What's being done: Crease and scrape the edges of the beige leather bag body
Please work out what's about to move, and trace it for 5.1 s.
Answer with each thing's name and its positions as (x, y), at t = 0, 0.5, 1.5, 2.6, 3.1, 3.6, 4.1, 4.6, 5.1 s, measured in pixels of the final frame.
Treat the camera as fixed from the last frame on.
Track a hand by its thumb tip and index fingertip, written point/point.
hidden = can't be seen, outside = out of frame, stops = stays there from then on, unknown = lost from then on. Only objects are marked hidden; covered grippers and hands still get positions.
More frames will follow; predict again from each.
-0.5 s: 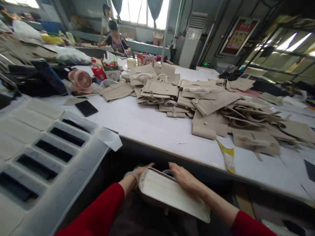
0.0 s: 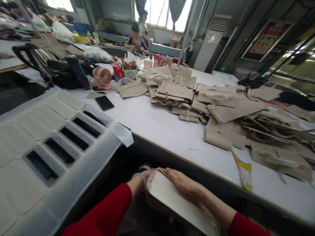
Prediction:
beige leather bag body: (180, 205) (180, 205) (183, 201) (181, 199) (181, 199) (178, 198) (185, 203) (182, 199) (182, 198)
right hand: (166, 169)/(157, 170) (164, 174)/(158, 169) (191, 190)/(182, 183) unknown

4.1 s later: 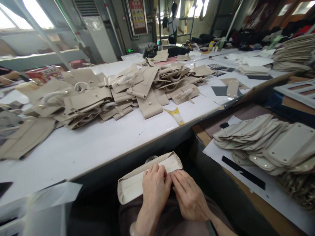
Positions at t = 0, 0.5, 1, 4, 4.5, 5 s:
beige leather bag body: (149, 178) (148, 177) (147, 176) (151, 175) (151, 170) (158, 164)
left hand: (166, 173)/(166, 178) (163, 176)/(164, 178) (154, 180)/(155, 185) (176, 137)/(183, 151) (189, 146)/(180, 167) (187, 152)/(181, 168)
right hand: (178, 188)/(170, 175) (173, 187)/(167, 176) (167, 193)/(160, 180) unknown

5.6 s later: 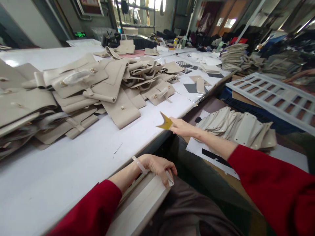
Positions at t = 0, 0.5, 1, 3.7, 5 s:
beige leather bag body: (143, 203) (143, 202) (144, 200) (152, 208) (151, 207)
yellow notched scraper: (170, 124) (187, 196) (183, 196) (162, 163) (171, 161)
left hand: (169, 195)/(178, 178) (172, 189)/(178, 175) (172, 187)/(178, 174) (163, 170)/(161, 179) (163, 171)/(162, 162)
right hand: (171, 129)/(168, 126) (183, 191)/(184, 194) (176, 189)/(175, 192) (151, 165)/(150, 169) (156, 162)/(162, 158)

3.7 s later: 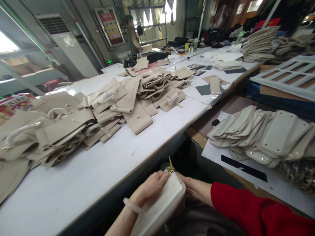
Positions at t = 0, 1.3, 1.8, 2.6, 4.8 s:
beige leather bag body: (160, 206) (158, 204) (158, 204) (155, 211) hidden
yellow notched scraper: (171, 167) (179, 165) (180, 167) (184, 180) (113, 211)
left hand: (170, 172)/(170, 182) (170, 174)/(170, 165) (169, 172)/(172, 168) (171, 175)/(173, 175) unknown
right hand: (161, 168)/(161, 172) (164, 165)/(171, 162) (165, 167)/(172, 164) (168, 172)/(177, 173) outside/(110, 214)

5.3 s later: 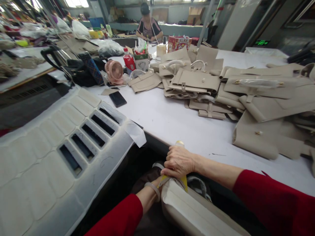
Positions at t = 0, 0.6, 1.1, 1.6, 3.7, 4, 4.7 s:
beige leather bag body: hidden (204, 218) (206, 225) (205, 231) hidden hidden (216, 228)
yellow notched scraper: (178, 173) (178, 177) (182, 184) (190, 196) (163, 224) (164, 224) (171, 230)
right hand: (160, 173)/(171, 169) (161, 172)/(171, 171) (164, 172)/(174, 175) (174, 175)/(184, 184) (167, 216)/(150, 205) (166, 213)/(150, 204) (168, 209)/(154, 214)

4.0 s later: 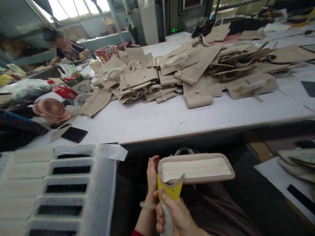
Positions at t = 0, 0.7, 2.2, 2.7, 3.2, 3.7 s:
yellow notched scraper: (169, 197) (175, 197) hidden (222, 109) stops
right hand: (163, 187)/(155, 194) (164, 184)/(161, 198) unknown

